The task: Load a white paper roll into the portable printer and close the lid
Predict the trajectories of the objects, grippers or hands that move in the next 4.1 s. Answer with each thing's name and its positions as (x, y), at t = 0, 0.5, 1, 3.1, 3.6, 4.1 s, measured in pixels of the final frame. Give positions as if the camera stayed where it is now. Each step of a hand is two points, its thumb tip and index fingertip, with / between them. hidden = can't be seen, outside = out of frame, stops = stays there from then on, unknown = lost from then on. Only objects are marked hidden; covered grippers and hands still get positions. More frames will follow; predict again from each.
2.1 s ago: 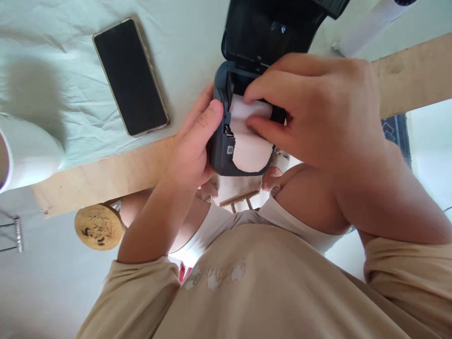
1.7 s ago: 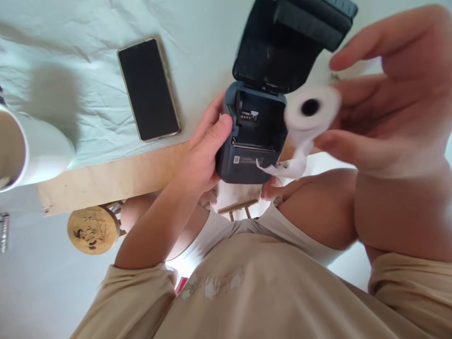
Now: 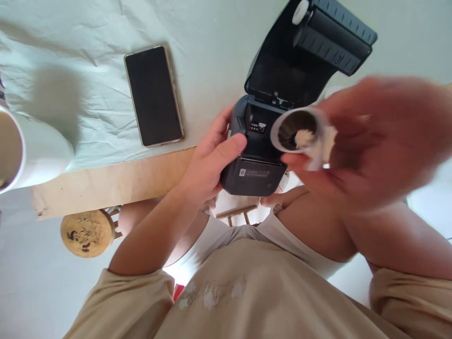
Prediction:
thin white paper roll with wide core: hidden (267, 132) (274, 144) (283, 121) (261, 148) (261, 174)
left hand: (246, 129)/(253, 109) (252, 137)/(247, 109) (251, 147)/(255, 110) (250, 136)/(247, 109) (257, 163)/(246, 105) (258, 162)/(241, 106)

